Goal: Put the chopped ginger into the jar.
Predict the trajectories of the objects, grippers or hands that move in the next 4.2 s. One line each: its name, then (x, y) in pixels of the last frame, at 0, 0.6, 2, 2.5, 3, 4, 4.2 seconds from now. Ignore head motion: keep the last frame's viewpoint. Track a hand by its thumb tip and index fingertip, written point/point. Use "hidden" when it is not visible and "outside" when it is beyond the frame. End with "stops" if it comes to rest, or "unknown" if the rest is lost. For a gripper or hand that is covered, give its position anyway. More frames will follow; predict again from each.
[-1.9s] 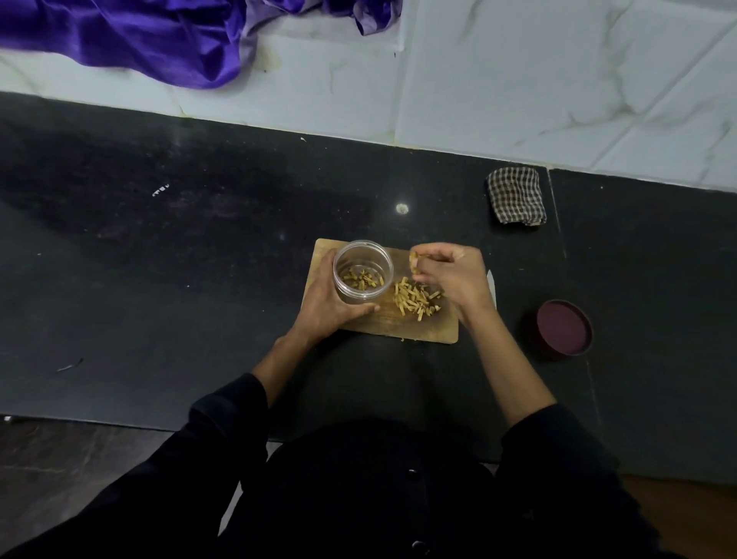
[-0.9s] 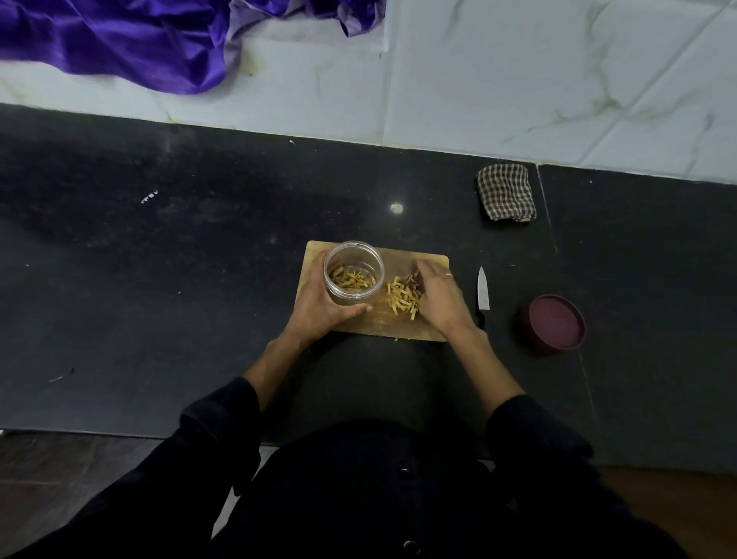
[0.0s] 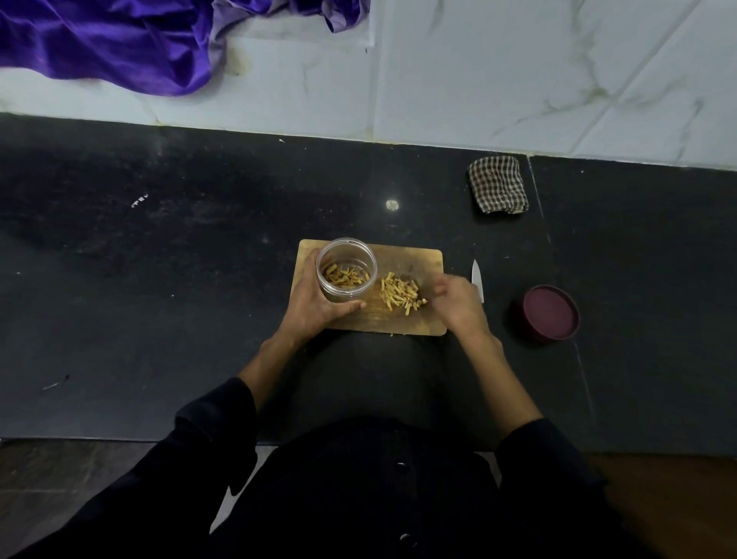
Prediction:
chopped ginger pieces: (401, 293) (393, 285) (397, 287) (390, 288) (399, 289) (401, 249) (357, 250)
right hand: (437, 300)/(432, 284) (400, 291)/(396, 283) (423, 262)/(410, 258) (392, 295)/(386, 288) (406, 289)/(404, 266) (401, 248)/(402, 236) (359, 248)/(354, 234)

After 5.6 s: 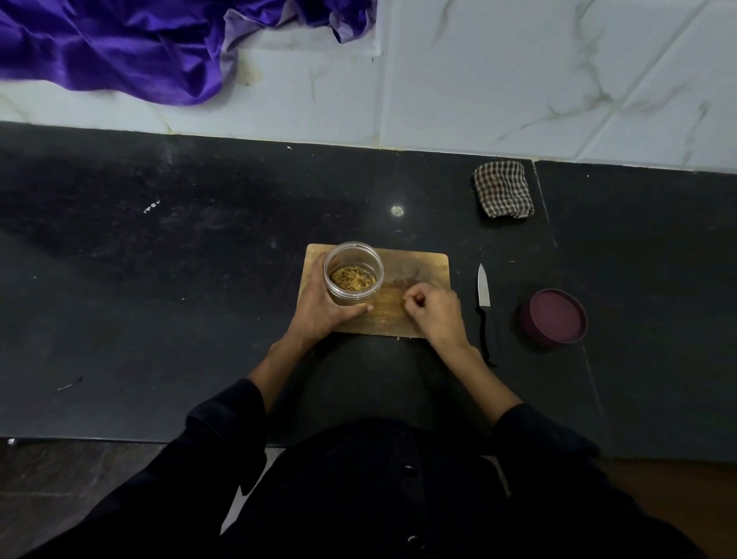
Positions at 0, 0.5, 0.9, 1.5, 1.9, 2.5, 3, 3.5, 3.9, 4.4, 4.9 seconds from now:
clear plastic jar: (354, 274) (351, 275) (353, 275) (352, 277) (355, 279) (404, 271) (405, 274) (390, 279) (384, 282) (392, 286) (390, 286)
maroon jar lid: (557, 317) (557, 317) (557, 317) (557, 317) (551, 309) (557, 311) (520, 298) (412, 259) (388, 260) stops
chopped ginger pieces: (354, 279) (352, 278) (352, 279) (352, 280) (356, 281) (406, 275) (406, 280) (387, 276) (382, 290) stops
left hand: (374, 309)/(340, 253) (376, 307)/(344, 253) (376, 309)/(339, 254) (370, 322)/(338, 256) (368, 320)/(325, 270) (444, 339)/(455, 295) (459, 345)/(469, 303) (403, 312)/(352, 250) (408, 304)/(374, 249) stops
right hand: (407, 299)/(404, 299) (366, 258)/(363, 251) (382, 262)/(374, 252) (456, 305)/(452, 291) (514, 319)/(545, 291) (521, 323)/(552, 293) (491, 304)/(527, 266) (406, 288)/(397, 221) (397, 290)/(373, 233) (379, 274)/(395, 225) (385, 283)/(371, 241)

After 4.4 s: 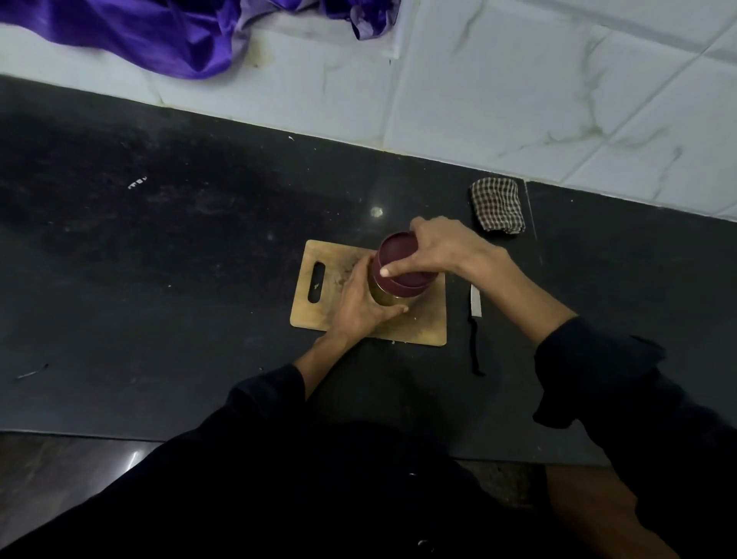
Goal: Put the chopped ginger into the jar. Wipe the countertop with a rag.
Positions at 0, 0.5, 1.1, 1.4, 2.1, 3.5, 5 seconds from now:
clear plastic jar: (393, 290) (390, 290) (391, 290) (386, 290) (390, 279) (371, 170) (380, 166)
maroon jar lid: (403, 262) (401, 266) (404, 264) (399, 267) (409, 255) (385, 142) (386, 143)
chopped ginger pieces: (387, 297) (385, 297) (385, 298) (383, 297) (384, 290) (370, 187) (378, 179)
left hand: (410, 309)/(378, 254) (410, 308)/(375, 252) (409, 309)/(376, 254) (408, 308)/(376, 254) (414, 308)/(378, 245) (369, 194)/(345, 160) (483, 212)/(476, 205)
right hand: (385, 278)/(402, 230) (391, 288)/(377, 244) (389, 273)/(381, 237) (396, 291)/(382, 236) (398, 280)/(395, 227) (366, 161)/(393, 115) (524, 218)/(532, 204)

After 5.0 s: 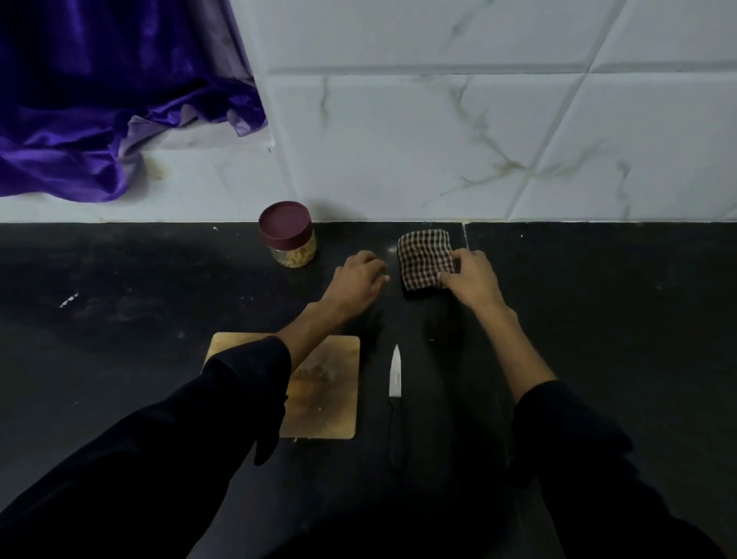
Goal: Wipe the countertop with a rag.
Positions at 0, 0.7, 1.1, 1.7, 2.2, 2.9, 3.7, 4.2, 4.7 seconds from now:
wooden cutting board: (295, 386) (295, 386) (295, 386) (292, 376) (241, 344) (209, 339) (210, 340) (214, 345) (216, 345)
checkered rag: (426, 259) (420, 259) (381, 290) (302, 340) (213, 297) (191, 356) (231, 356) (228, 350) (221, 312)
left hand: (386, 278)/(385, 269) (378, 290)/(377, 270) (297, 342)/(299, 323) (206, 363)/(197, 363) (150, 350)/(149, 341) (114, 352)/(119, 360) (120, 350)/(118, 364) (128, 353)/(126, 363) (129, 353)/(128, 362)
right hand: (441, 274)/(454, 255) (420, 259)/(429, 254) (372, 300)/(370, 289) (294, 339)/(294, 326) (228, 311)/(207, 289) (219, 360)/(185, 372) (243, 345)/(210, 352) (247, 350)/(215, 354) (242, 308)/(210, 309)

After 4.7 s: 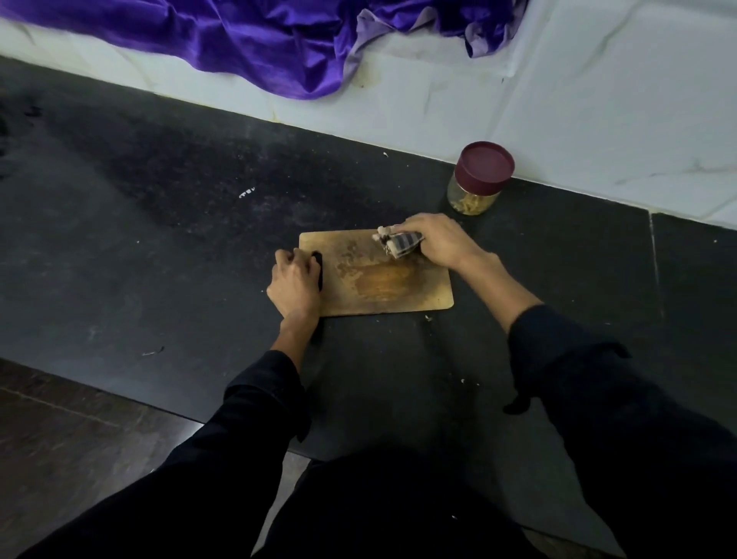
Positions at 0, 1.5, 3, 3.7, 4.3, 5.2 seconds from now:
wooden cutting board: (374, 272) (361, 235) (360, 242) stops
checkered rag: (398, 242) (368, 266) (477, 248) (565, 241) (459, 344) (494, 370)
left hand: (310, 258)/(302, 266) (336, 271)/(332, 252) (401, 307)/(411, 281) (431, 326)/(416, 289) (428, 327)/(417, 289) (414, 423)/(439, 387)
right hand: (430, 243)/(393, 236) (394, 273)/(359, 269) (505, 263)/(480, 252) (595, 252)/(574, 242) (489, 335)/(472, 335) (525, 381)/(492, 371)

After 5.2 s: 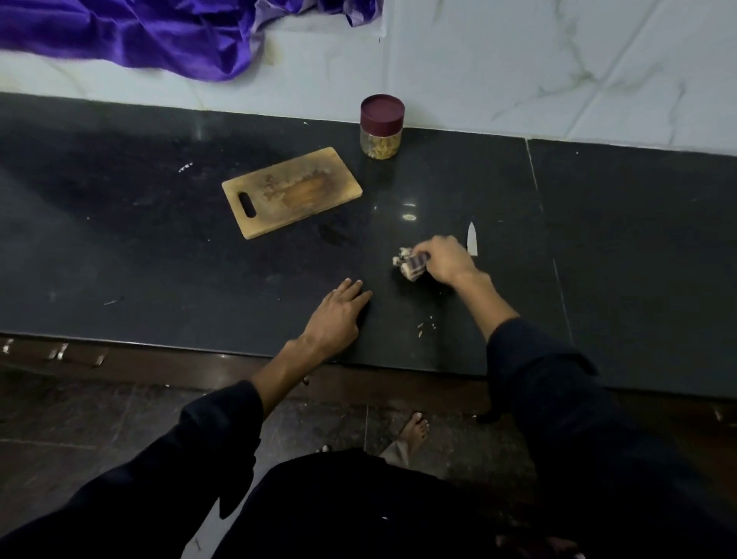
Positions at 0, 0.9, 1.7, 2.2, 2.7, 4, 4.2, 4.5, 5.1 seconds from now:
wooden cutting board: (293, 191) (293, 191) (293, 191) (293, 191) (293, 191) (292, 189) (290, 191) (287, 192) (371, 220)
checkered rag: (411, 264) (458, 390) (484, 257) (508, 178) (488, 166) stops
left hand: (351, 315)/(368, 284) (389, 339)/(415, 312) (413, 260)/(432, 229) (443, 199)/(456, 163) (436, 190)/(447, 158) (257, 215)/(241, 199) (256, 214)/(239, 197) (252, 209)/(238, 190) (327, 217)/(319, 199)
right hand: (434, 265)/(411, 267) (477, 369)/(453, 373) (495, 260)/(480, 248) (522, 161)/(513, 166) (502, 153)/(500, 166) (354, 182)/(355, 178) (351, 178)/(354, 175) (346, 182)/(349, 179) (425, 237)/(425, 234)

